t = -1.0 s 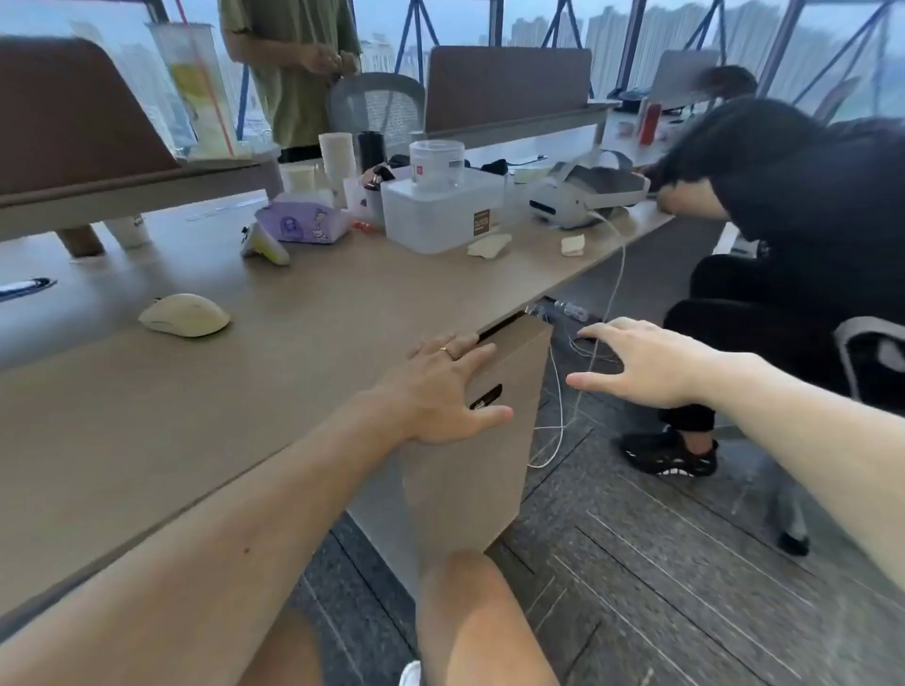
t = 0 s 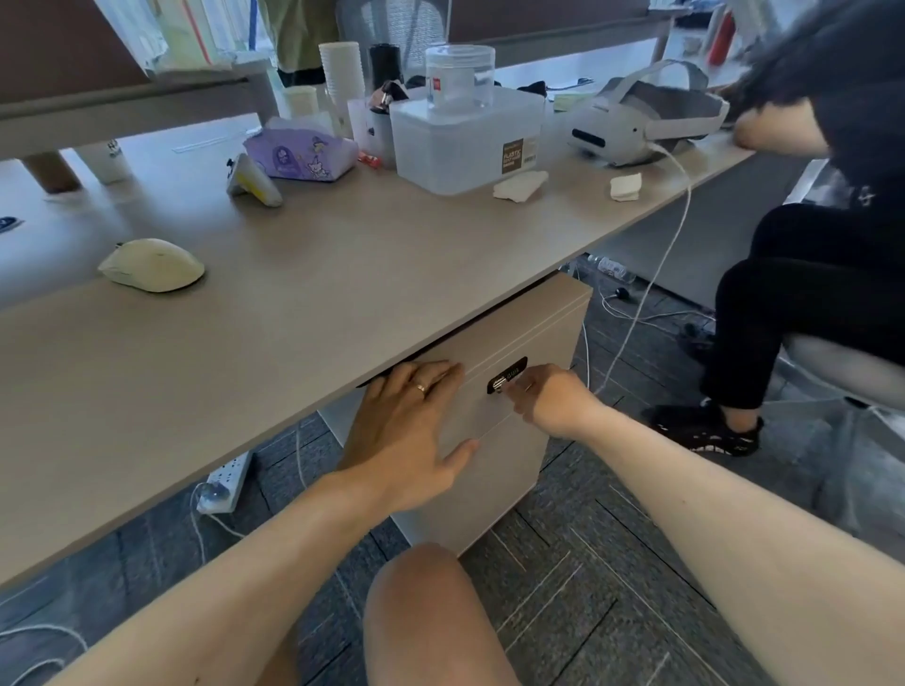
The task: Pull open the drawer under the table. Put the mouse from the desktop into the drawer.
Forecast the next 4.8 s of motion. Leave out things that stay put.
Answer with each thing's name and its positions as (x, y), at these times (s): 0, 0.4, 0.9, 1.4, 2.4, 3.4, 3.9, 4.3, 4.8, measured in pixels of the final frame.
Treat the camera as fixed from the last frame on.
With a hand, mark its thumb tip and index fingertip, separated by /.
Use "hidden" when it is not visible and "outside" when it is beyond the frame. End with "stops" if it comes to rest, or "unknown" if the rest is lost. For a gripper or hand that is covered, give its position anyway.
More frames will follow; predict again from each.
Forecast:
light wooden drawer: (506, 386) (506, 386) (541, 418) (606, 482) (591, 452) stops
cream computer mouse: (153, 265) (153, 265) (153, 265) (153, 265) (153, 265) (126, 263) (140, 270) (136, 274) (249, 304)
left hand: (477, 437)/(460, 363) (467, 429)/(458, 360) (485, 417)/(463, 360) (517, 478)/(461, 362) (481, 340)/(433, 235) (2, 376)/outside (6, 375)/outside (4, 373)/outside (97, 386)/(63, 340)
right hand: (501, 387)/(511, 399) (507, 383)/(500, 391) (559, 423)/(547, 435) (679, 521)/(657, 532) (610, 372)/(640, 322) (96, 290)/(108, 238) (118, 288)/(104, 261) (122, 291)/(102, 266) (251, 332)/(214, 294)

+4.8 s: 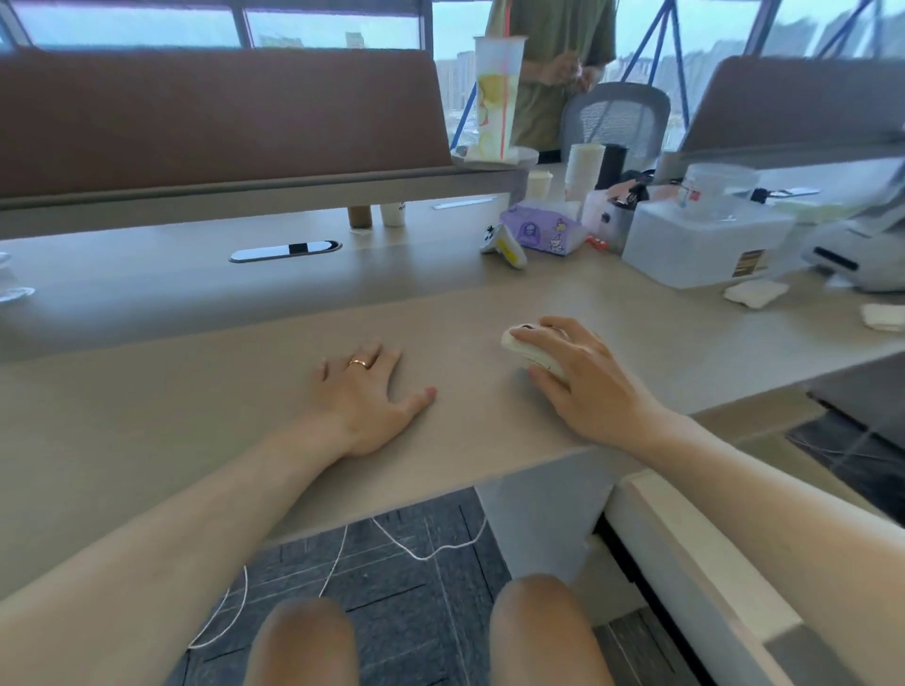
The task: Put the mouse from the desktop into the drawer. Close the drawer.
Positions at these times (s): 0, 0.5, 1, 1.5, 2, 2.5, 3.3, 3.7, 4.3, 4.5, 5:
light wooden drawer: (778, 566) (778, 566) (778, 566) (778, 566) (778, 566) (778, 566) (778, 566) (766, 617) (700, 533) (681, 514) (666, 495)
cream computer mouse: (536, 351) (742, 406) (863, 492) (780, 528) (747, 530) (752, 531) (814, 568) (814, 568) (814, 568) (814, 568) hidden
left hand: (432, 384)/(397, 343) (692, 526)/(658, 431) (756, 596)/(691, 449) (759, 597)/(691, 448) (752, 596)/(687, 453) (752, 594)/(686, 453) (774, 590)/(679, 445) (788, 599)/(677, 447) (760, 579)/(684, 447) (704, 528)/(684, 448) (621, 495)/(671, 450)
right hand: (538, 374)/(517, 338) (730, 427)/(711, 377) (846, 508)/(833, 451) (779, 549)/(764, 490) (744, 548)/(728, 498) (756, 555)/(730, 498) outside outside (799, 494)/(870, 499) (769, 473)/(822, 472) (738, 464)/(777, 445)

